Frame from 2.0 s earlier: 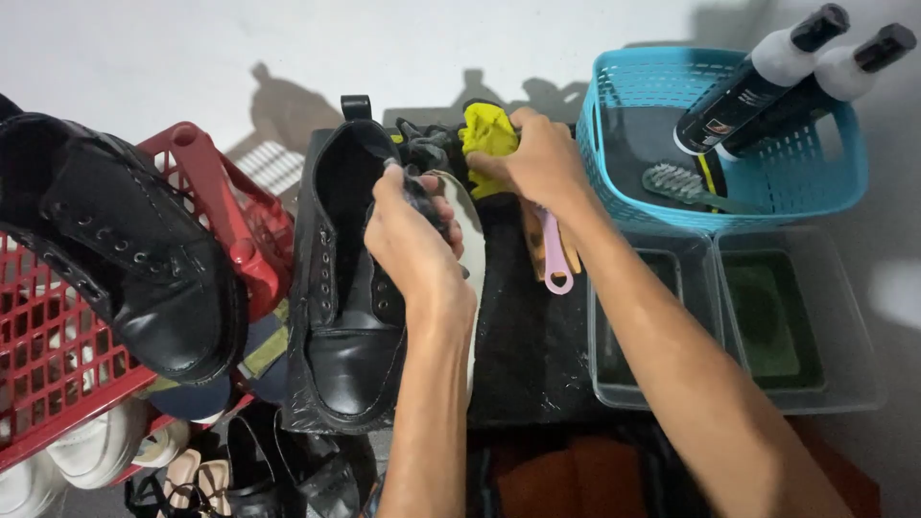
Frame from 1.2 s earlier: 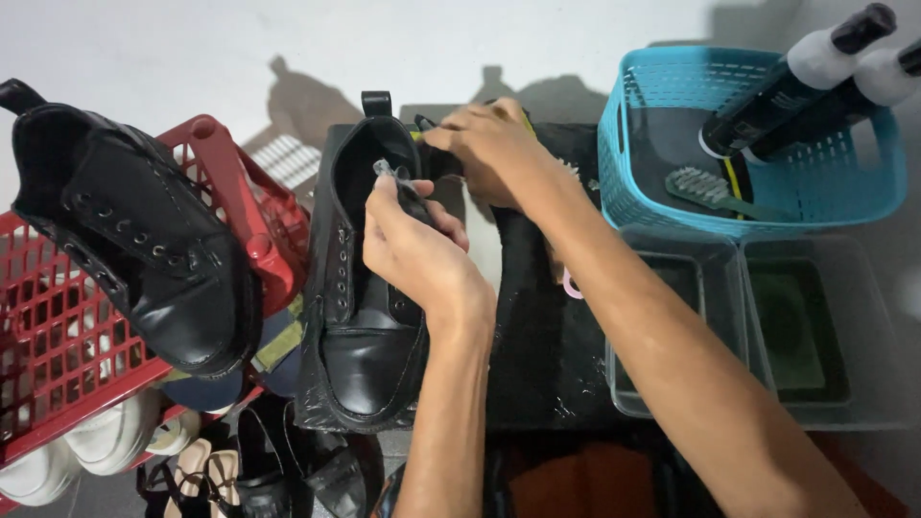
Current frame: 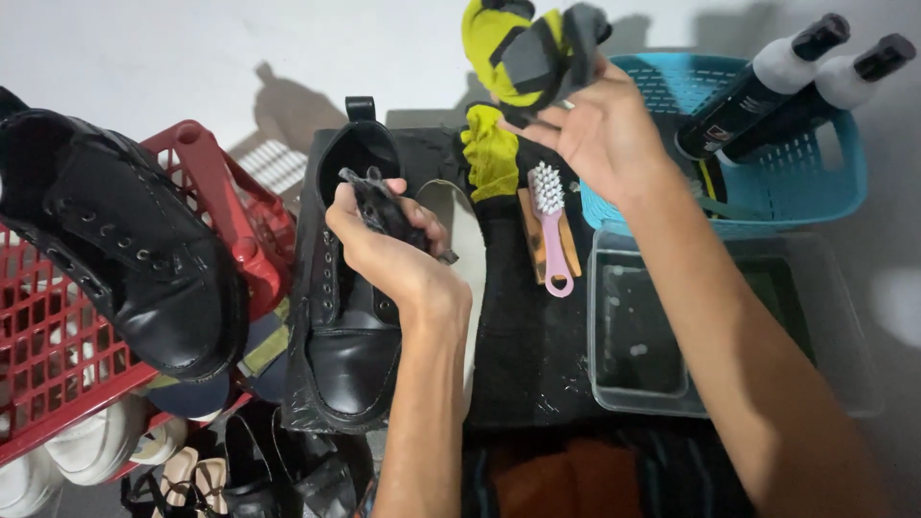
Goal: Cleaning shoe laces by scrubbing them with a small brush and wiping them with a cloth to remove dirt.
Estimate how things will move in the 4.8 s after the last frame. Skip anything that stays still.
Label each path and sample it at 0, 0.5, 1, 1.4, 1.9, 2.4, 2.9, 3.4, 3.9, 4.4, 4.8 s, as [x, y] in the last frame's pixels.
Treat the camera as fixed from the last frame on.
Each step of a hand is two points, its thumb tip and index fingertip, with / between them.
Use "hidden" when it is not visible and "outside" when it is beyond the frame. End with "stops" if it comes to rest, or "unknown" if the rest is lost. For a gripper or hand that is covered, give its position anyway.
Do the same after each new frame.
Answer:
bunch of black shoelaces: [386, 211] [389, 214] [384, 212] [377, 214] [385, 212] [380, 214] [377, 217] [370, 224] [370, 224] [445, 234] [545, 217]
grey and yellow cloth: [530, 55] [503, 98] [427, 166] [427, 168] [432, 172] [432, 172] [432, 172] [423, 178] [429, 154] [594, 167] [628, 215]
yellow cloth with dark edging: [489, 151] [489, 151] [489, 151] [489, 151] [475, 142] [494, 129] [483, 149] [497, 141] stops
left hand: [343, 193]/[399, 192] [352, 183]/[392, 202] [346, 183]/[387, 205] [343, 190]/[379, 201] [351, 189]/[388, 207] [345, 193]/[385, 209] [341, 196]/[382, 211] [343, 199]/[378, 210] [338, 203]/[376, 219] [422, 174]/[439, 209] [541, 170]/[576, 140]
right hand: [553, 86]/[541, 50] [495, 105]/[511, 88] [407, 142]/[455, 160] [430, 163]/[417, 142] [453, 156]/[491, 124] [498, 110]/[512, 109] [470, 140]/[492, 129] [463, 184]/[442, 165] [438, 156]/[452, 161] [643, 123]/[598, 131] [619, 226]/[631, 181]

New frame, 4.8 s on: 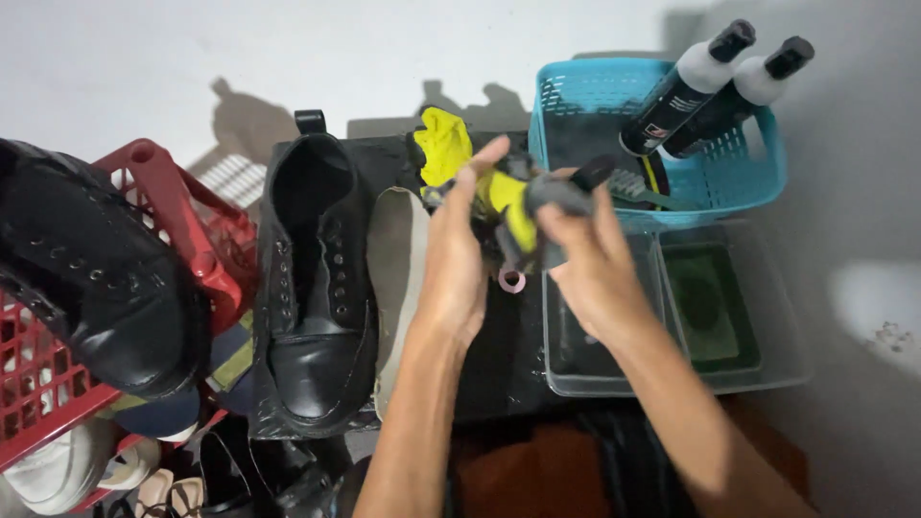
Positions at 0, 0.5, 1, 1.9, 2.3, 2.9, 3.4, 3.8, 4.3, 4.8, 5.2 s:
bunch of black shoelaces: [475, 213] [489, 194] [466, 187] [471, 185] [476, 190] [432, 214] [460, 238] [486, 261] [438, 219] [501, 267] [433, 219]
grey and yellow cloth: [530, 206] [546, 225] [525, 236] [538, 224] [537, 239] [490, 271] [550, 203] [543, 183] [506, 268] [547, 187] [495, 264]
left hand: [463, 170]/[500, 140] [506, 180]/[477, 127] [481, 178]/[464, 129] [507, 139]/[498, 103] [499, 177]/[486, 117] [391, 152]/[426, 116] [463, 170]/[498, 178] [490, 175]/[522, 178] [433, 176]/[489, 165] [496, 170]/[530, 195] [415, 167]/[471, 148]
right hand: [545, 218]/[556, 176] [493, 258]/[502, 210] [469, 284]/[487, 225] [497, 246]/[514, 171] [488, 262]/[486, 200] [480, 288]/[465, 260] [520, 214]/[522, 164] [543, 190]/[556, 157] [480, 252]/[487, 213] [581, 186]/[586, 161] [493, 241]/[496, 229]

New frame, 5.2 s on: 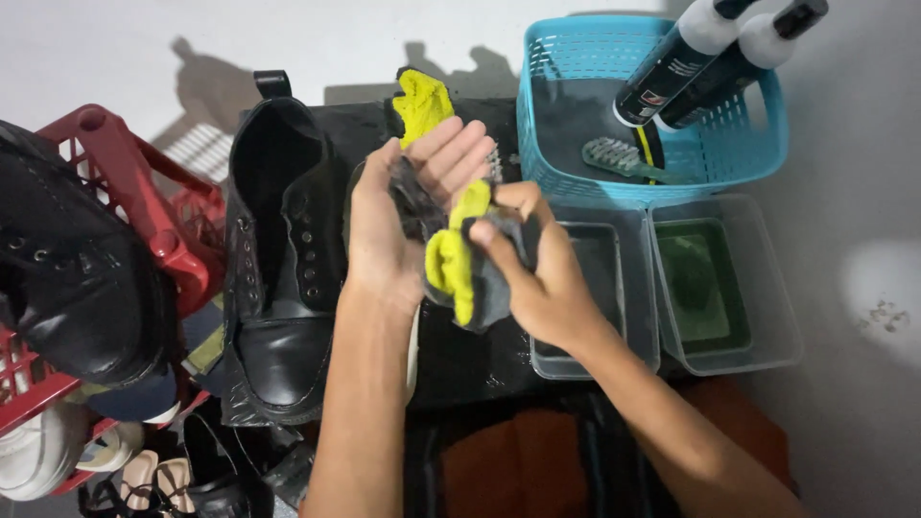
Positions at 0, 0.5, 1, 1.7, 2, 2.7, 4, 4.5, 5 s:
bunch of black shoelaces: [414, 201] [459, 224] [431, 205] [453, 159] [514, 184] [503, 206] [497, 158] [485, 216] [491, 261]
grey and yellow cloth: [475, 259] [503, 192] [489, 238] [532, 169] [537, 183] [576, 176] [580, 186] [572, 172] [513, 188]
left hand: [393, 144]/[456, 122] [451, 144]/[499, 130] [407, 134]/[466, 129] [461, 144]/[478, 126] [457, 140]/[514, 124] [551, 211]/[552, 174] [496, 160]/[496, 128] [468, 158]/[489, 144] [471, 157]/[487, 163]
right hand: [478, 227]/[483, 213] [518, 183]/[543, 165] [484, 206]/[493, 189] [496, 202]/[528, 143] [477, 233]/[526, 151] [536, 178]/[554, 161] [623, 155]/[605, 140] [613, 144]/[599, 119] [502, 195]/[525, 149]

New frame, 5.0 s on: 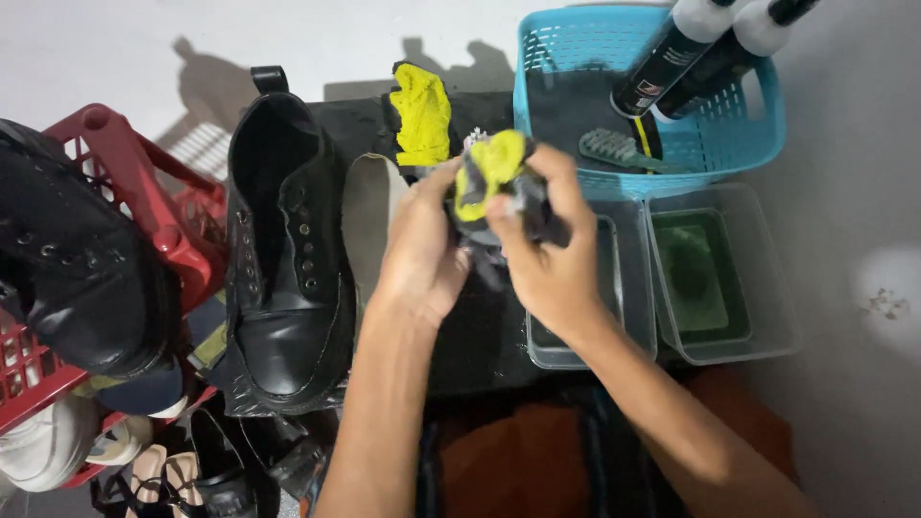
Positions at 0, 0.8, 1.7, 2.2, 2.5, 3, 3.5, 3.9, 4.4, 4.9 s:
bunch of black shoelaces: [484, 259] [458, 196] [476, 233] [405, 190] [452, 215] [436, 212] [478, 187] [498, 223] [454, 196] [441, 205]
grey and yellow cloth: [501, 187] [544, 160] [532, 192] [492, 261] [542, 189] [478, 276] [547, 176] [565, 165] [506, 221] [513, 224]
left hand: [462, 158]/[479, 163] [444, 140]/[490, 118] [440, 154]/[492, 138] [364, 136]/[426, 126] [426, 148]/[477, 156] [420, 153]/[438, 185] [490, 197]/[485, 241] [503, 245]/[526, 253] [469, 185]/[473, 190] [418, 151]/[429, 170]
right hand: [491, 194]/[512, 149] [596, 155]/[578, 122] [466, 227]/[523, 156] [472, 332]/[451, 235] [490, 222]/[521, 164] [464, 323]/[464, 269] [498, 209]/[524, 166] [519, 175]/[578, 164] [460, 249]/[496, 199] [482, 260]/[502, 206]

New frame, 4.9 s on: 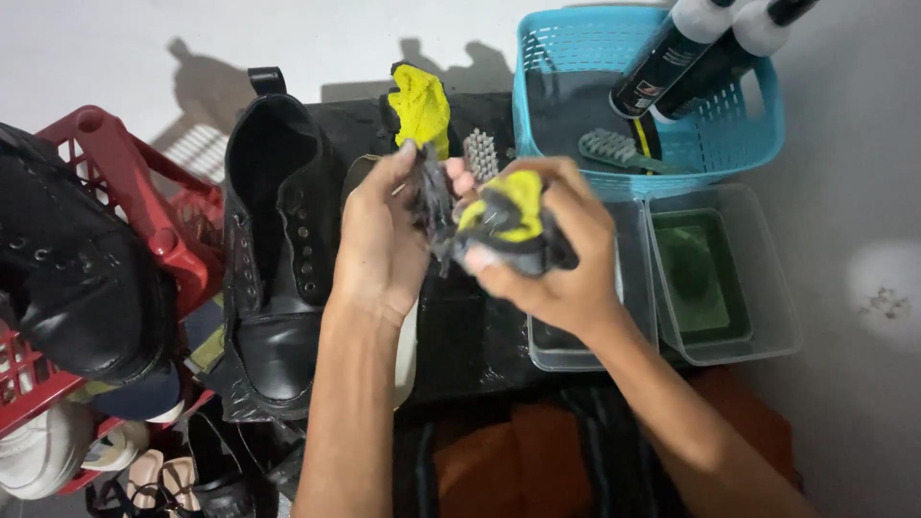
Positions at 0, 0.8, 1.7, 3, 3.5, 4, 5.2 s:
bunch of black shoelaces: [435, 204] [421, 218] [429, 210] [450, 253] [448, 278] [465, 228] [454, 206]
grey and yellow cloth: [507, 223] [471, 258] [496, 268] [479, 195] [476, 230] [513, 168] [503, 275]
left hand: [410, 150]/[422, 169] [415, 153]/[478, 149] [419, 143]/[488, 126] [438, 169]/[493, 152] [426, 159]/[484, 151] [451, 155]/[481, 185] [460, 148]/[500, 162]
right hand: [476, 259]/[495, 205] [446, 300]/[463, 246] [483, 303]/[468, 252] [471, 229]/[529, 132] [459, 262]/[502, 129] [503, 186]/[579, 94] [488, 254]/[474, 217]

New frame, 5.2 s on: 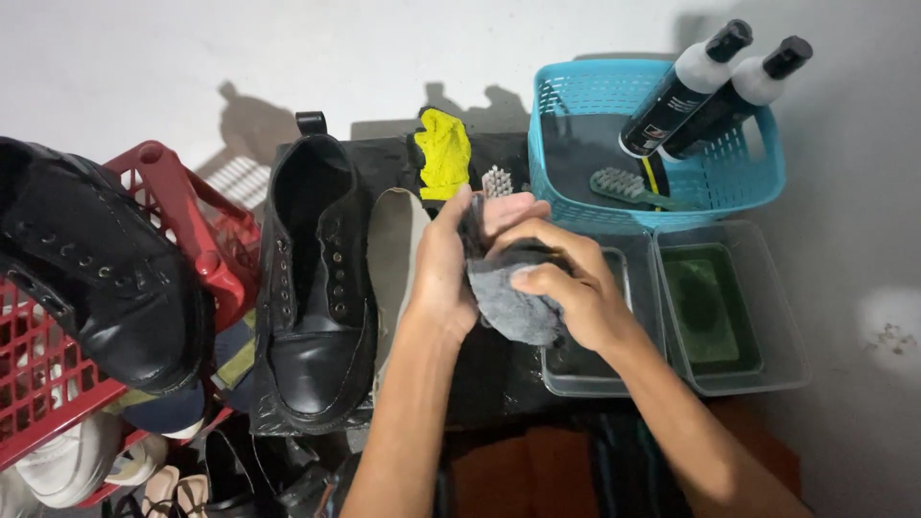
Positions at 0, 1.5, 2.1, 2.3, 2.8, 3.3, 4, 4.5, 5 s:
bunch of black shoelaces: [473, 230] [492, 186] [472, 230] [498, 237] [493, 267] [472, 218] [495, 239] [467, 237] [467, 224]
grey and yellow cloth: [518, 292] [526, 264] [561, 239] [573, 210] [512, 216] [531, 230] [555, 192] [505, 212] [548, 191]
left hand: [481, 179]/[516, 192] [502, 183]/[532, 199] [430, 179]/[463, 202] [478, 189]/[505, 211] [482, 203]/[508, 206] [449, 185]/[500, 194] [499, 187]/[515, 198] [461, 189]/[483, 187] [451, 176]/[476, 183]
right hand: [505, 272]/[493, 240] [483, 277]/[494, 221] [532, 226]/[546, 189] [567, 183]/[586, 153] [488, 237]/[528, 178] [537, 218]/[549, 182] [562, 192]/[591, 156] [489, 251]/[552, 142] [528, 216]/[582, 147]

